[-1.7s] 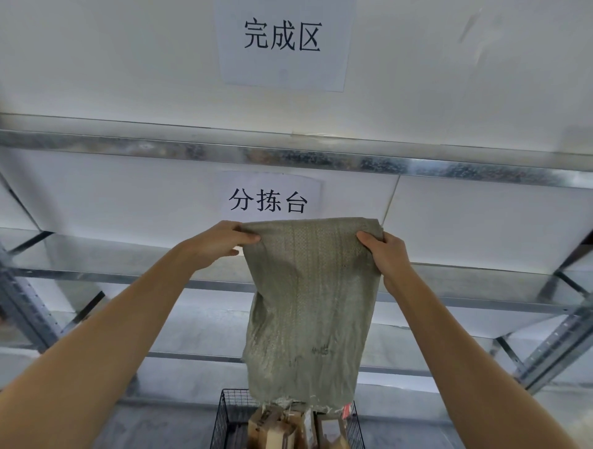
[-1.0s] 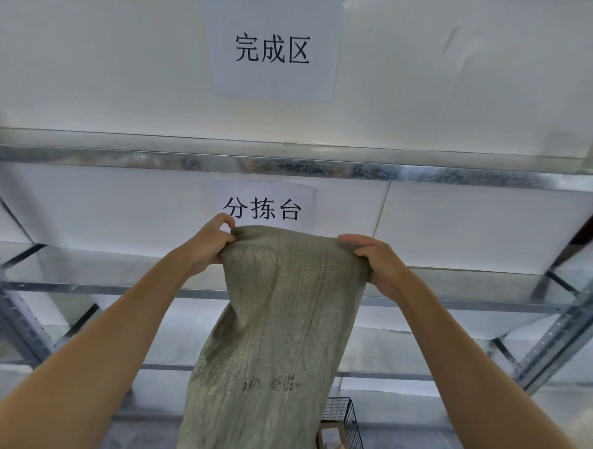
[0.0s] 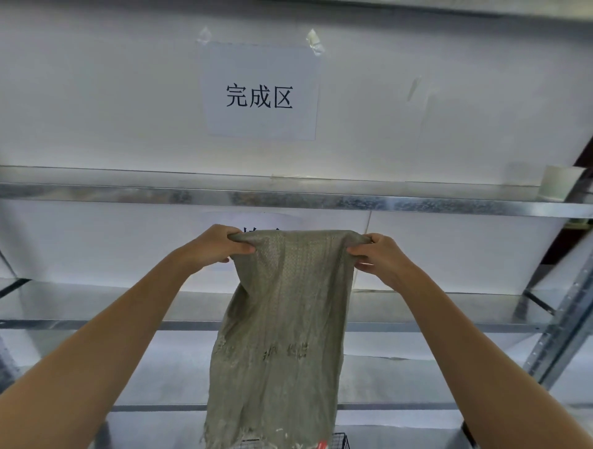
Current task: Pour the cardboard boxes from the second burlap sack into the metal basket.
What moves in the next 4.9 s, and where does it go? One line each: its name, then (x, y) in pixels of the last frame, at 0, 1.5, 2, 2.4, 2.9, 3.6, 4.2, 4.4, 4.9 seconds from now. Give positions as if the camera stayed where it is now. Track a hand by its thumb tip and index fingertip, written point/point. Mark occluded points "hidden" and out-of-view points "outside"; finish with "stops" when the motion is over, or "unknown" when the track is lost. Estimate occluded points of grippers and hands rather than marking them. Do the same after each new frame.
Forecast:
gray-green burlap sack: (283, 333) (269, 330) (286, 306) (289, 324) (281, 332) (280, 287) (272, 309) (272, 310) (274, 297)
left hand: (255, 245)/(251, 242) (263, 270)/(254, 253) (231, 264)/(230, 266) (237, 252)/(238, 248) (233, 248)/(243, 248) (233, 261)/(227, 266) (222, 252)/(212, 240) (217, 254)/(219, 243) (241, 285)/(233, 257)
right hand: (345, 249)/(350, 242) (324, 266)/(335, 256) (337, 261)/(340, 253) (347, 248)/(344, 246) (340, 251)/(331, 250) (331, 269)/(347, 269) (335, 259)/(335, 243) (338, 257)/(325, 256) (314, 290)/(323, 269)

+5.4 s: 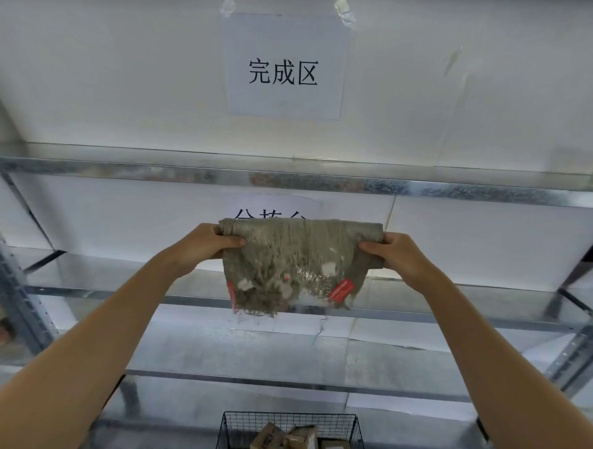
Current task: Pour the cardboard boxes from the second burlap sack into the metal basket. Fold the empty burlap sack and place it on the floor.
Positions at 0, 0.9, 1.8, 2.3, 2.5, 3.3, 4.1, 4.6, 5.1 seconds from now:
gray-green burlap sack: (298, 259) (259, 264) outside outside outside outside outside outside outside
left hand: (246, 244)/(247, 238) (211, 265)/(203, 248) outside outside outside outside outside outside outside
right hand: (358, 246)/(358, 243) (312, 256)/(307, 239) (5, 382)/outside outside outside outside (26, 405)/(18, 395) outside outside

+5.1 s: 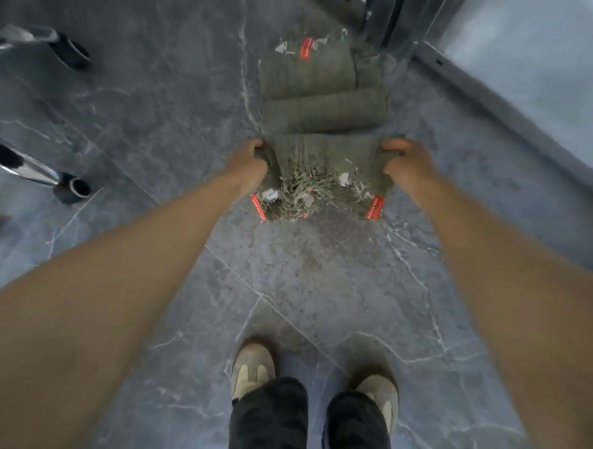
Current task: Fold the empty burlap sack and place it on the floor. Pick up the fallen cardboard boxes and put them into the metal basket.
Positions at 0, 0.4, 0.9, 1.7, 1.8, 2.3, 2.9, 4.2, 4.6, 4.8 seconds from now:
gray-green burlap sack: (320, 174) (325, 160) (332, 173) stops
left hand: (259, 169)/(262, 143) (261, 123)/(265, 130) unknown
right hand: (389, 168)/(378, 150) (415, 144)/(409, 116) unknown

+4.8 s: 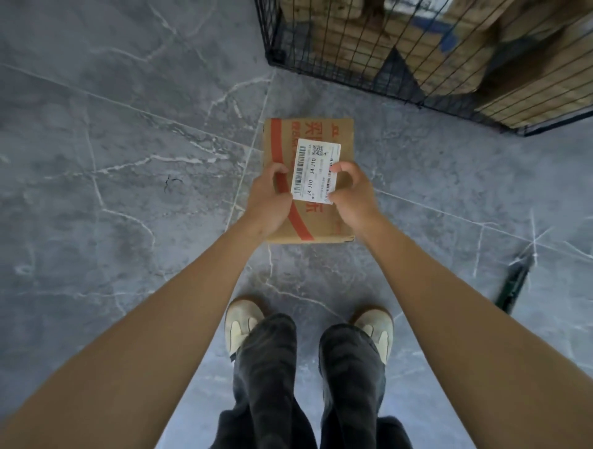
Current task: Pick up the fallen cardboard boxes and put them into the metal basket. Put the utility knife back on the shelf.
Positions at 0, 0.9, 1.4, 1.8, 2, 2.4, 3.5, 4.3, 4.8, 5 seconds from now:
cardboard box with red stripe: (309, 180) hidden hidden hidden hidden outside outside stops

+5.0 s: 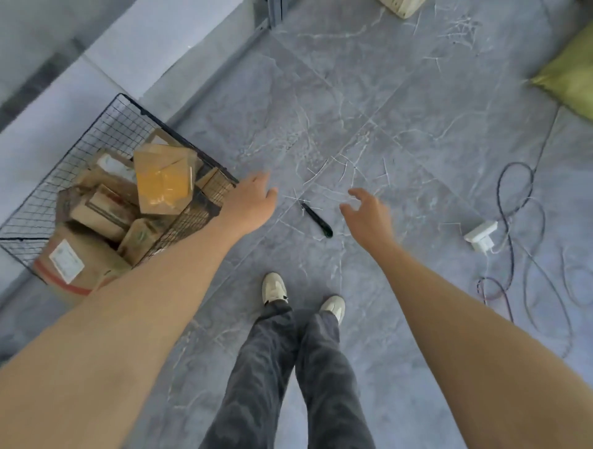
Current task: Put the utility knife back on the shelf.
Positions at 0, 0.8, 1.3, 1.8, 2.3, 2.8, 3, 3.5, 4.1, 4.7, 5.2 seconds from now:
black and green utility knife: (317, 219) (315, 216) (318, 210) (329, 122) outside hidden hidden hidden hidden hidden hidden
left hand: (274, 184)/(265, 171) (288, 213)/(283, 210) (287, 203)/(282, 200) (272, 125)/(263, 121) unknown
right hand: (345, 202)/(350, 189) (321, 227)/(325, 218) (324, 219)/(327, 214) (335, 139)/(339, 132) outside unknown

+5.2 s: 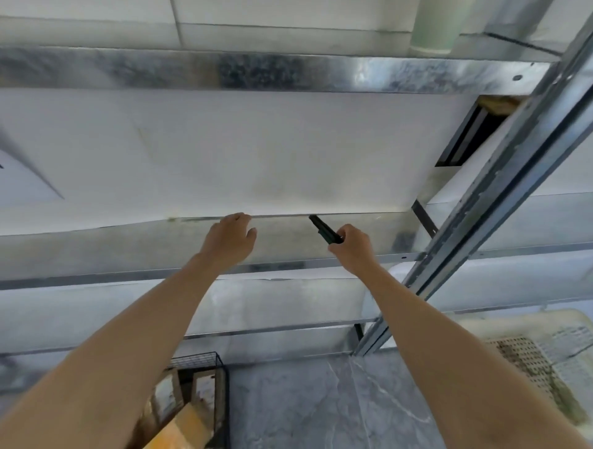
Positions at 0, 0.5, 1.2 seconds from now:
black and green utility knife: (333, 237) (316, 227) (310, 227)
left hand: (252, 226)/(248, 218) (249, 225)/(242, 219) (228, 231)/(221, 223)
right hand: (335, 247)/(337, 240) (323, 232)/(323, 229) (323, 232)/(319, 222)

